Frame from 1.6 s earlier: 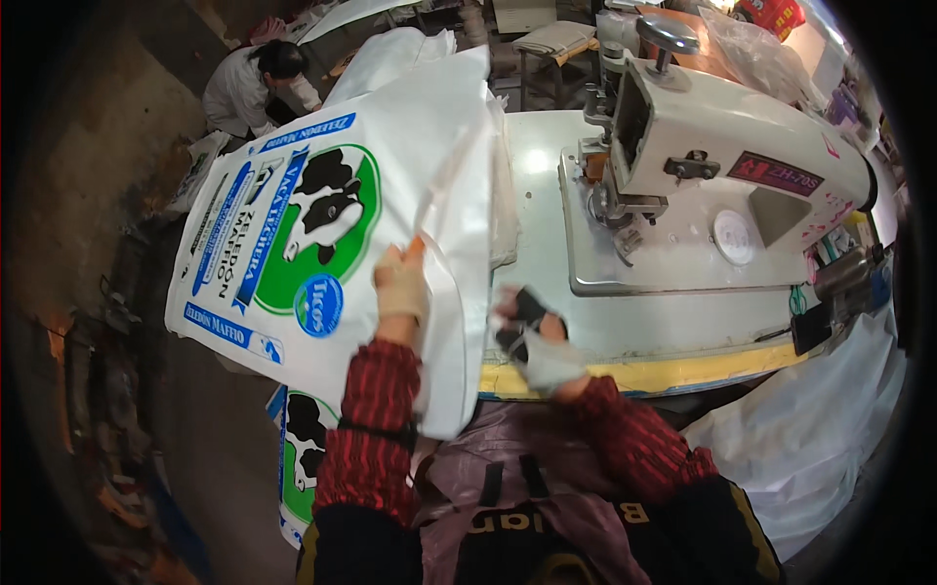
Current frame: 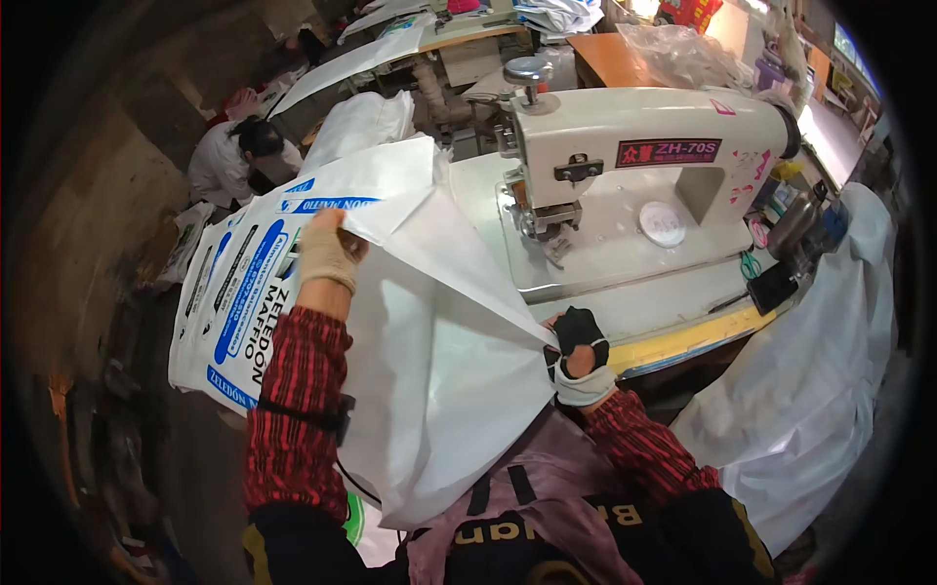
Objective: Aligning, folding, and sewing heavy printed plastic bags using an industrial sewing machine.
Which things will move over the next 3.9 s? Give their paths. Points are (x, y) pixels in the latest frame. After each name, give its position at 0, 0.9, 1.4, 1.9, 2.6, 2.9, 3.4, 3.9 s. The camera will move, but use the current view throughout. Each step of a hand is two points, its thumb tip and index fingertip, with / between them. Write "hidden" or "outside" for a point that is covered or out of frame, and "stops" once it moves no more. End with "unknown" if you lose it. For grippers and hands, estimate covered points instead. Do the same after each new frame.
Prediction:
white cow-print plastic bag: (388, 314) (401, 254) (405, 280) (435, 274) (430, 273) (434, 275) (428, 275) (422, 313)
left hand: (356, 213)/(359, 219) (488, 234)/(483, 219) (509, 510)/(495, 489) (540, 477)/(537, 457) (556, 468)/(552, 458) (559, 470)/(554, 460) (528, 460)/(518, 446) (529, 491)/(528, 489)
right hand: (551, 343)/(548, 327) (557, 386)/(557, 360) (538, 360)/(539, 312) (534, 303)/(539, 292) (536, 328)/(541, 312) (535, 341)/(541, 325) (536, 306)/(528, 301) (535, 384)/(536, 381)

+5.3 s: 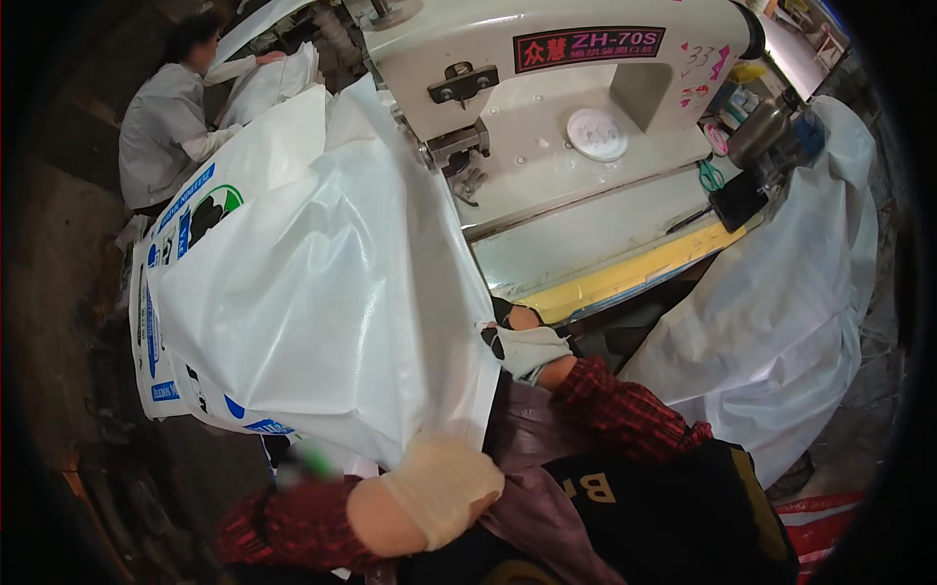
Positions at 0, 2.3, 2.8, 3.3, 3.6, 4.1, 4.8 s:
white cow-print plastic bag: (329, 292) (120, 526) (200, 529) (264, 508) (288, 505) (287, 497) (296, 471)
left hand: (477, 504)/(468, 493) (194, 525)/(194, 519) outside (382, 579)/(398, 582) (407, 567)/(416, 572) (446, 572)/(440, 572) (447, 542)/(434, 538)
right hand: (485, 336)/(496, 333) outside (281, 331)/(283, 317) (372, 362)/(376, 355) (388, 341)/(400, 337) (382, 338)/(393, 332) (375, 354)/(383, 346)

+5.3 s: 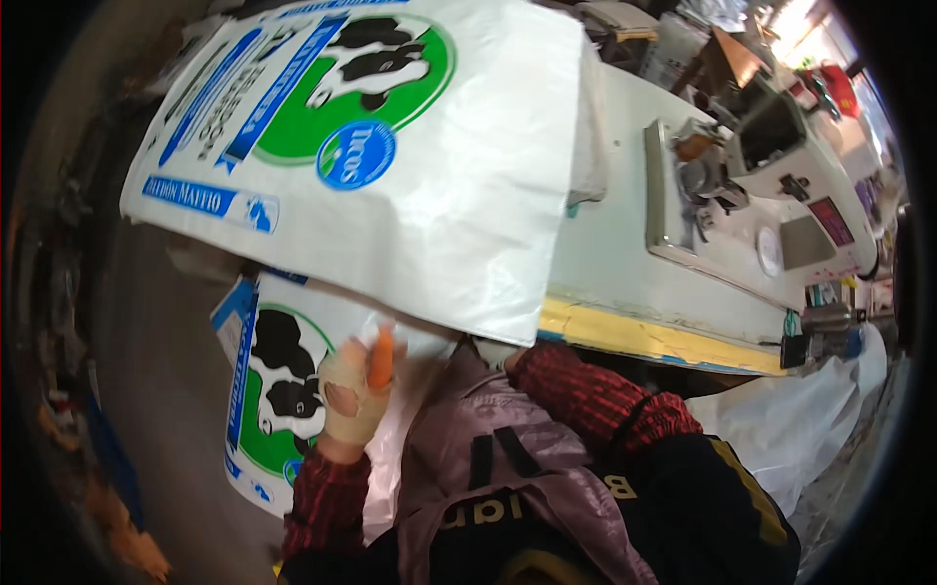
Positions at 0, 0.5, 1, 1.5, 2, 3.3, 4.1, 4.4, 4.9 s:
white cow-print plastic bag: (359, 110) (336, 113) (388, 121) (426, 183) (449, 188) (462, 175) (480, 167) (499, 173) (491, 160)
left hand: (400, 363)/(393, 347) (500, 131)/(483, 132) (429, 150)/(411, 169) (573, 61)/(544, 52) outside (583, 516)/(597, 476) (620, 515)/(614, 505) (627, 503)/(621, 495) (626, 479)/(619, 467)
right hand: (467, 324)/(467, 308) (549, 368)/(533, 349) (580, 198)/(586, 193) (633, 298)/(643, 294) (617, 333)/(616, 300) (618, 341)/(631, 290) (625, 313)/(637, 268) (634, 296)/(652, 249) (640, 340)/(655, 295)

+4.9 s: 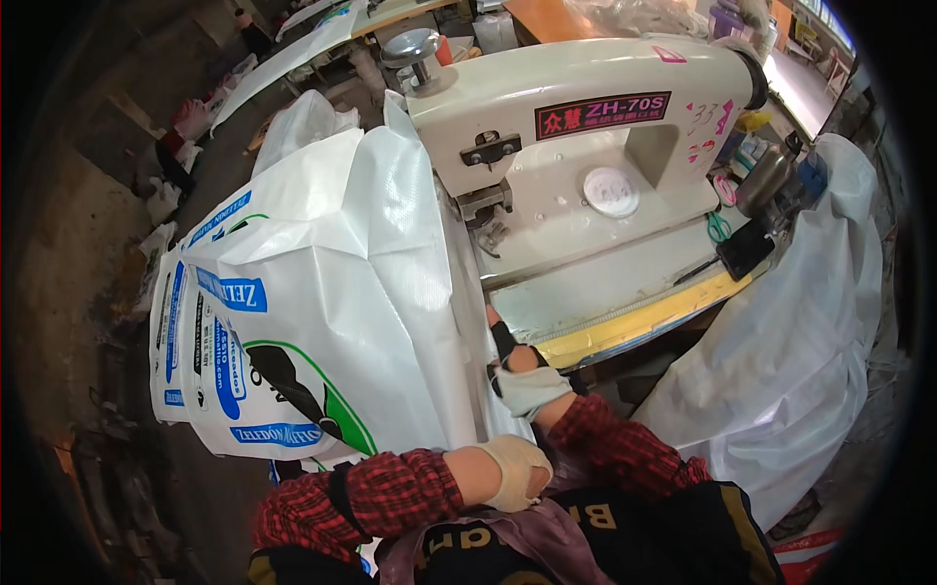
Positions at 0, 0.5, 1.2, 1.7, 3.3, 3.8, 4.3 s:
white cow-print plastic bag: (337, 300) (345, 302) (351, 284) (307, 243) (217, 474) (257, 522) (323, 503)
left hand: (523, 499)/(515, 489) (517, 494)/(512, 484) (484, 500)/(482, 492) (458, 262)/(451, 258) outside/(184, 562) outside outside
right hand: (496, 373)/(499, 325) (488, 335)/(493, 305) (484, 328)/(487, 291) (507, 278)/(493, 267) (290, 157)/(281, 159) (352, 426)/(351, 416) (436, 387)/(433, 375)

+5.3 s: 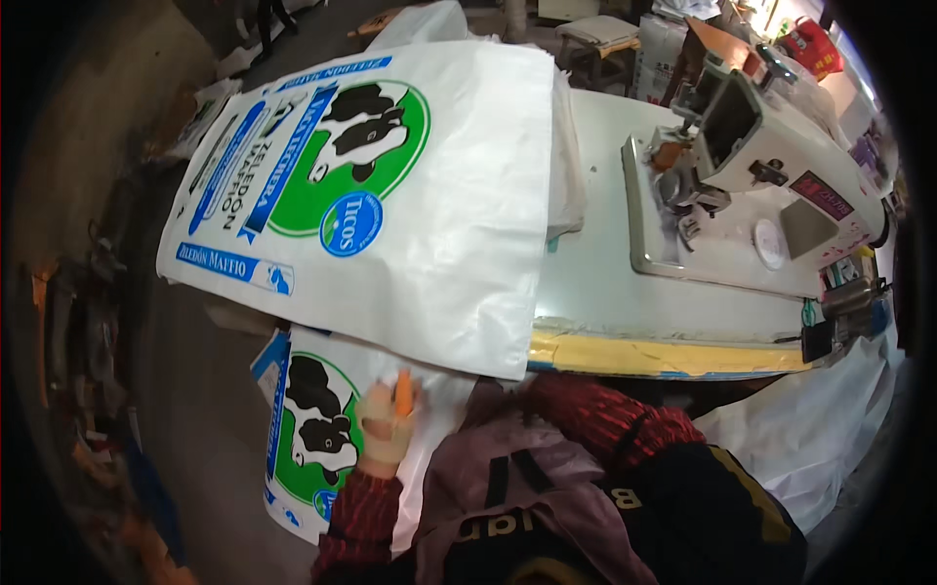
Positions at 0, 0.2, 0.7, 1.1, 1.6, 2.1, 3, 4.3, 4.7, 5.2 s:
white cow-print plastic bag: (351, 168) (351, 168) (353, 190) (418, 224) (372, 199) (449, 253) (427, 226) (405, 251) (419, 251) (443, 239)
left hand: (416, 390)/(409, 390) (519, 209)/(493, 186) (506, 239)/(488, 259) (338, 215)/(339, 236) (490, 257)/(471, 225) outside (577, 151)/(565, 140) (612, 488)/(611, 478) (603, 490)/(610, 481) (615, 485)/(608, 482)
right hand: (472, 361)/(475, 339) (506, 394)/(506, 370) (564, 292)/(561, 277) (567, 314)/(576, 293) (579, 270)/(576, 243) (657, 317)/(649, 309) (607, 371)/(615, 348) (630, 338)/(663, 284) (626, 311)/(656, 256) (622, 307)/(623, 297)

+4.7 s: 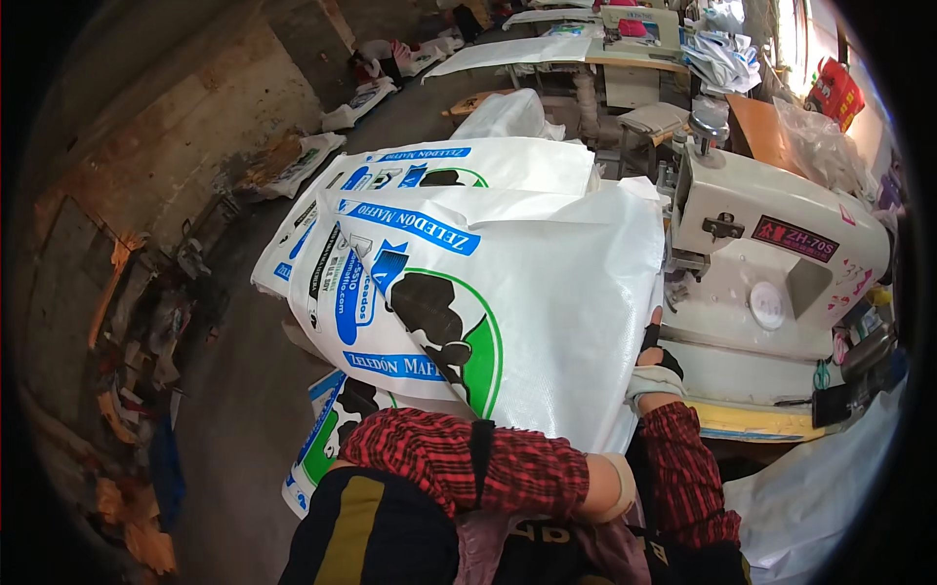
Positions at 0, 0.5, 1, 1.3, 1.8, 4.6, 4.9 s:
white cow-print plastic bag: (483, 307) (524, 301) (549, 289) (569, 282) (546, 235) (290, 438) (356, 437)
left hand: (579, 512)/(590, 509) (580, 497)/(577, 496) (585, 480)/(584, 475) (581, 484)/(579, 478) (644, 326)/(643, 324) (262, 529)/(270, 525) (306, 524)/(310, 525)
right hand: (628, 368)/(658, 324) (628, 366)/(634, 359) (604, 412)/(621, 391) (630, 369)/(649, 336) (671, 337)/(663, 323) (422, 371)/(427, 372) (502, 391)/(510, 379)

